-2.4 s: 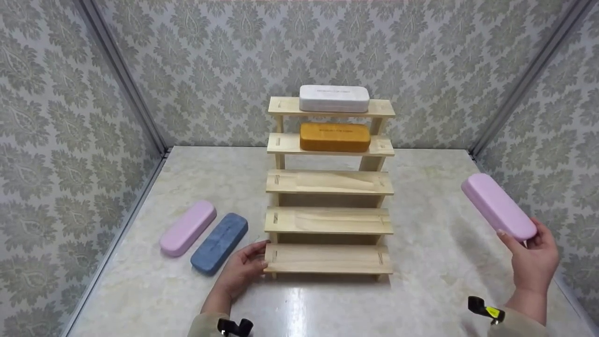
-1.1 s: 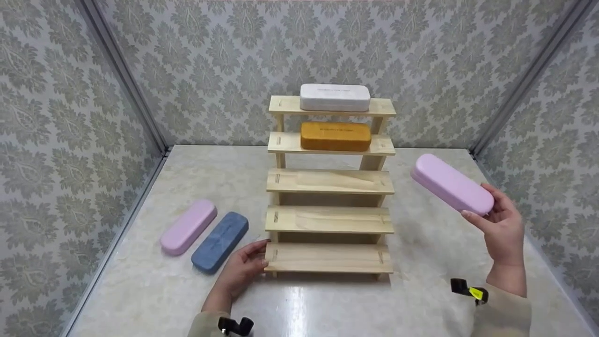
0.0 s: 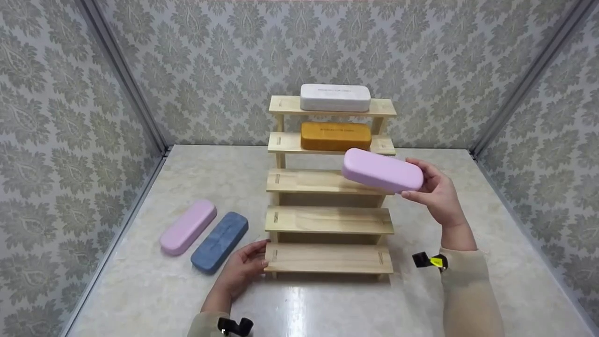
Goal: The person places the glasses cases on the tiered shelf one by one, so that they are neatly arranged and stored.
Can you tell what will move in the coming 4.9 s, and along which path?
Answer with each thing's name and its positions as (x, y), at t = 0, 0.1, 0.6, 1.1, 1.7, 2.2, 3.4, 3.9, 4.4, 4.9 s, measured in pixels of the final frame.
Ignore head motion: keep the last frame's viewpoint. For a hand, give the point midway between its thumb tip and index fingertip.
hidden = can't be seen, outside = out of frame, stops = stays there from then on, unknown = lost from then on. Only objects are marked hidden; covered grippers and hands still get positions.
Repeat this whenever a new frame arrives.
pink glasses case: (383, 171) (376, 171) (350, 172) (336, 174) stops
right hand: (398, 175) (392, 174) (365, 172) (351, 172) (349, 173) (350, 173) (386, 181) (402, 216) (388, 237) (377, 246)

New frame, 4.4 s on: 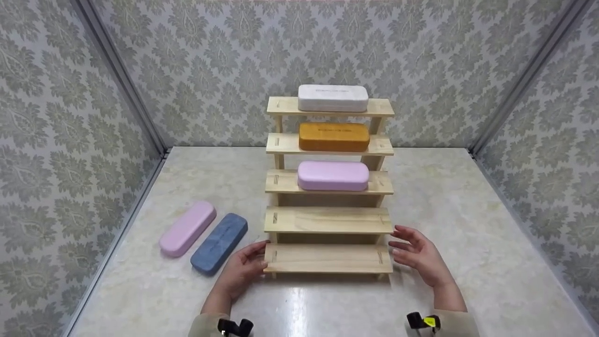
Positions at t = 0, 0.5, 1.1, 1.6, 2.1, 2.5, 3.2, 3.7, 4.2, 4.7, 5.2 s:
blue glasses case: (219, 243) (219, 243) (219, 243) (219, 243) (219, 243) (219, 243) (219, 243) (219, 242) (215, 240) (213, 228) (241, 224)
left hand: (263, 251) (264, 251) (263, 251) (254, 254) (213, 246) (197, 246) (198, 254) (201, 255) (196, 250) (192, 241) (215, 234)
right hand: (387, 236) (376, 245) stops

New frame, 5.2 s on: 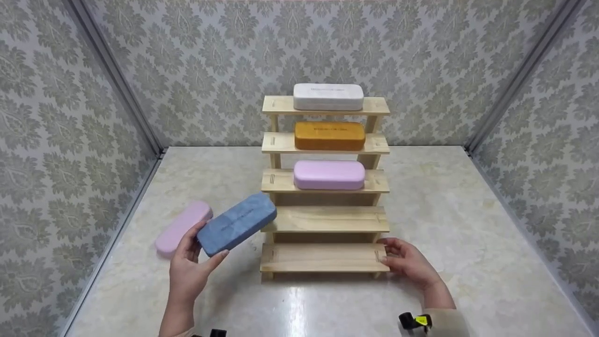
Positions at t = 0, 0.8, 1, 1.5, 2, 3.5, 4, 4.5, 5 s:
blue glasses case: (237, 224) (290, 217) (300, 214) (317, 213) (329, 214) stops
left hand: (211, 234) (262, 220) (272, 217) (291, 211) (303, 211) (303, 211) (302, 210) (293, 210) (267, 209)

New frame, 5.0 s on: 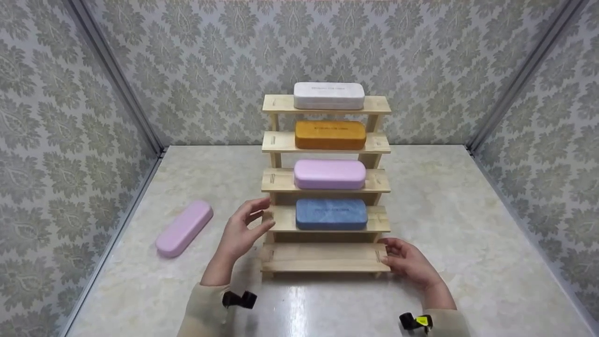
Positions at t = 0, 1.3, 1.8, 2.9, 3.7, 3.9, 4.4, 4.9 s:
pink glasses case: (184, 228) (184, 228) (184, 228) (185, 228) (181, 230) (182, 230) (188, 228) (201, 216)
left hand: (267, 208) (173, 219) (153, 229) (166, 239) (164, 237) (165, 236) (170, 235) (179, 225)

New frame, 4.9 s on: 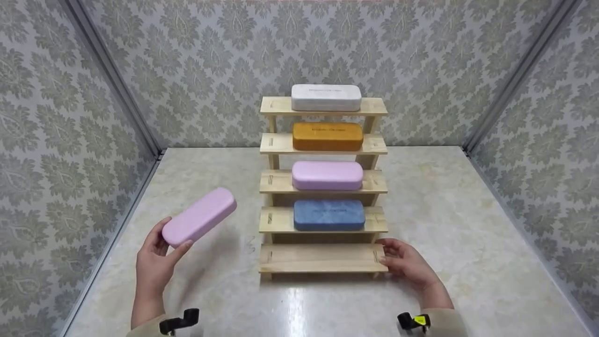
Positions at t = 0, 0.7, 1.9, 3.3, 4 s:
pink glasses case: (199, 217) (237, 218) (316, 250) (329, 255) (328, 254)
left hand: (177, 227) (210, 226) (288, 247) (303, 251) (302, 250)

